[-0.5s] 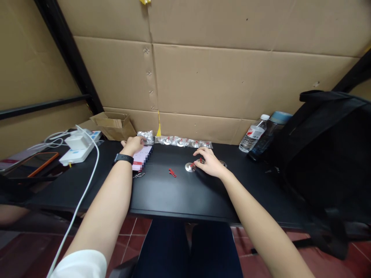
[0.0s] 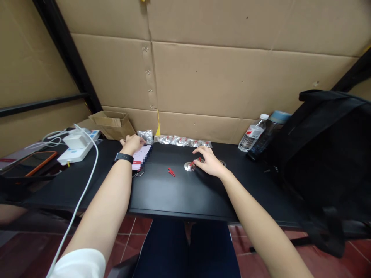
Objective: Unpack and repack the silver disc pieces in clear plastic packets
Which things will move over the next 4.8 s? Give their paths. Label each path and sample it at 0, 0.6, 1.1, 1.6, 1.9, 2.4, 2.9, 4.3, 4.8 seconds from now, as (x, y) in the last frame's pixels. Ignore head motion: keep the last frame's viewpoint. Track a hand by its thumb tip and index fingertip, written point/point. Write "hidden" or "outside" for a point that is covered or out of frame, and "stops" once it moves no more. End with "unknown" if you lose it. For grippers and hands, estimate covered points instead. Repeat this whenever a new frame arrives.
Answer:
clear plastic packet: (146, 137) (180, 142) (201, 152) (201, 154) (201, 154) (201, 154) (201, 154) (196, 157) (198, 163)
silver disc: (189, 166) (189, 166) (189, 167) (189, 167) (187, 167) (195, 150) (195, 149) (192, 159) hidden
silver disc: hidden (199, 162) (204, 163) (205, 164) (203, 161) (199, 151) (199, 149) (204, 154) (204, 154)
left hand: (144, 142)/(144, 143) (176, 148)/(175, 146) (197, 166)/(195, 168) (191, 162)/(187, 167) (188, 161)/(185, 165) (192, 150)/(193, 151) (193, 150)/(194, 151) (186, 157)/(191, 161) (186, 165)/(193, 172)
right hand: (195, 161)/(193, 154) (201, 161)/(195, 155) (206, 162)/(204, 162) (208, 163)/(207, 163) (206, 160)/(205, 161) (203, 151)/(202, 153) (200, 149)/(201, 151) (200, 156)/(198, 150) (201, 157)/(199, 150)

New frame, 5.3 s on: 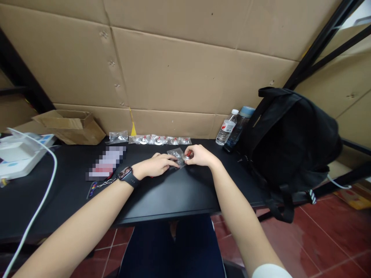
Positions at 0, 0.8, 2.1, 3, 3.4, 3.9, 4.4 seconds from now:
silver disc: (188, 155) (184, 158) (177, 153) (181, 154) hidden hidden hidden
right hand: (187, 162)/(186, 158) (183, 166)/(183, 160) (179, 155)/(179, 152) (177, 156)/(178, 151) (184, 160)/(181, 155) (183, 152)/(182, 154) (181, 151)/(181, 153)

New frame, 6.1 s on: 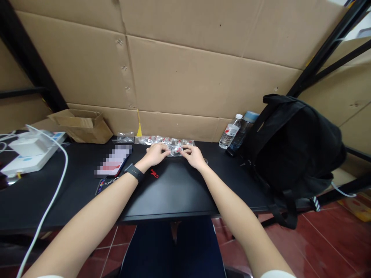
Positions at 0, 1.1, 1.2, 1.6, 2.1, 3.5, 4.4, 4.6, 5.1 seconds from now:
clear plastic packet: (176, 151) (178, 150) (178, 150) (177, 150) (177, 151) (176, 141) stops
silver disc: (206, 161) (206, 161) (206, 161) (206, 161) (206, 161) (206, 161) (198, 160) (194, 155) (182, 151)
small red loop piece: hidden hidden hidden hidden hidden (158, 169) (169, 154) (172, 152) (178, 150)
right hand: (180, 153)/(180, 148) (180, 153)/(184, 151) (180, 153)/(183, 151) (180, 154)/(182, 149) (180, 153)/(183, 153) (203, 154)/(202, 149) (201, 164)/(199, 160) (194, 161)/(192, 155) (182, 156)/(184, 146)

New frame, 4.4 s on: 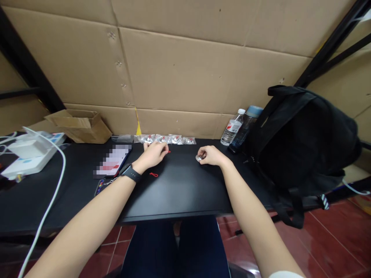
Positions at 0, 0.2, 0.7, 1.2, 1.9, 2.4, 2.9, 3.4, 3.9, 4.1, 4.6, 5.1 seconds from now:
silver disc: (199, 158) (195, 153) (182, 149) (179, 149) (181, 152) (179, 154) (181, 160) stops
small red loop piece: (169, 152) (172, 150) (178, 148) (177, 149) (180, 150) (182, 152) (182, 157) stops
small red loop piece: (154, 175) (154, 175) (154, 175) (154, 175) (154, 175) (154, 175) (154, 175) (160, 164) (158, 165) (159, 165) (166, 160) (172, 156)
left hand: (166, 151)/(167, 153) (171, 150)/(170, 151) (177, 148)/(178, 149) (178, 149)/(178, 150) (178, 148)/(177, 150) (177, 147)/(178, 145) (176, 159)/(177, 156) (159, 165)/(158, 166) (154, 166)/(157, 164) (156, 164)/(158, 165) (165, 159)/(164, 161) (171, 155)/(170, 156)
right hand: (202, 162)/(200, 158) (195, 159)/(192, 153) (182, 155)/(183, 144) (180, 156)/(181, 145) (180, 151)/(180, 151) (180, 153)/(182, 155) (184, 156)/(184, 158) (199, 162)/(197, 152) (200, 164)/(196, 154) (198, 165)/(195, 154) (198, 165)/(198, 159) (198, 166)/(194, 155)

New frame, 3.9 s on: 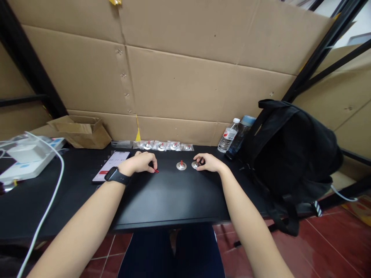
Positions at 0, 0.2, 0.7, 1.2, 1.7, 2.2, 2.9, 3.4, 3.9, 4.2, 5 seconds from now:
silver disc: (196, 164) (195, 165) (196, 167) (196, 166) (197, 167) (196, 162) (179, 156) (178, 156) (179, 156) (179, 156) (181, 162)
small red loop piece: (156, 171) (157, 171) (165, 166) (171, 162) (171, 158) (174, 159) (175, 156) (176, 156) (177, 157) (178, 156) (181, 159)
left hand: (152, 172)/(156, 170) (155, 170)/(156, 171) (163, 165)/(162, 167) (170, 161)/(169, 162) (171, 158)/(171, 155) (174, 159)/(174, 156) (174, 154)/(175, 155) (176, 156)/(176, 157) (176, 156)/(177, 157) (176, 156)/(177, 157) (179, 161)/(179, 159)
right hand: (197, 171)/(194, 161) (195, 171)/(193, 161) (196, 172)/(195, 165) (196, 173)/(192, 161) (201, 174)/(191, 165) (196, 169)/(191, 159) (179, 164)/(179, 150) (179, 164)/(178, 150) (178, 165)/(181, 152) (178, 164)/(182, 158) (181, 163)/(181, 165)

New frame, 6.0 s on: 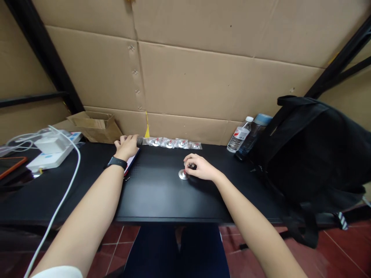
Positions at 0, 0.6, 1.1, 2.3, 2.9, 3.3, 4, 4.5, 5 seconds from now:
clear plastic packet: (139, 141) (138, 140) (138, 141) (191, 158) (191, 158) (191, 158) (191, 158) (189, 158) (185, 157)
silver disc: (190, 165) (189, 164) (189, 164) (198, 165) (200, 167) (197, 148) (192, 154) (199, 150) (199, 150)
silver disc: (183, 175) (184, 175) (184, 175) (184, 175) (187, 160) (184, 153) (186, 155) hidden hidden
small red loop piece: (185, 172) (186, 173) (186, 173) (184, 173) (186, 159) (183, 153) hidden hidden hidden
left hand: (135, 146)/(139, 137) (133, 143)/(136, 138) (134, 140)/(137, 138) (185, 171)/(184, 173) (182, 156)/(183, 158) (182, 153)/(182, 154) (185, 152)/(184, 152) (180, 155)/(183, 155) (181, 157)/(181, 159)
right hand: (187, 171)/(187, 171) (190, 166)/(187, 163) (190, 166)/(187, 165) (201, 165)/(200, 165) (200, 166)/(201, 168) (198, 150)/(197, 152) (191, 153)/(190, 145) (200, 150)/(198, 142) (195, 153)/(196, 146)

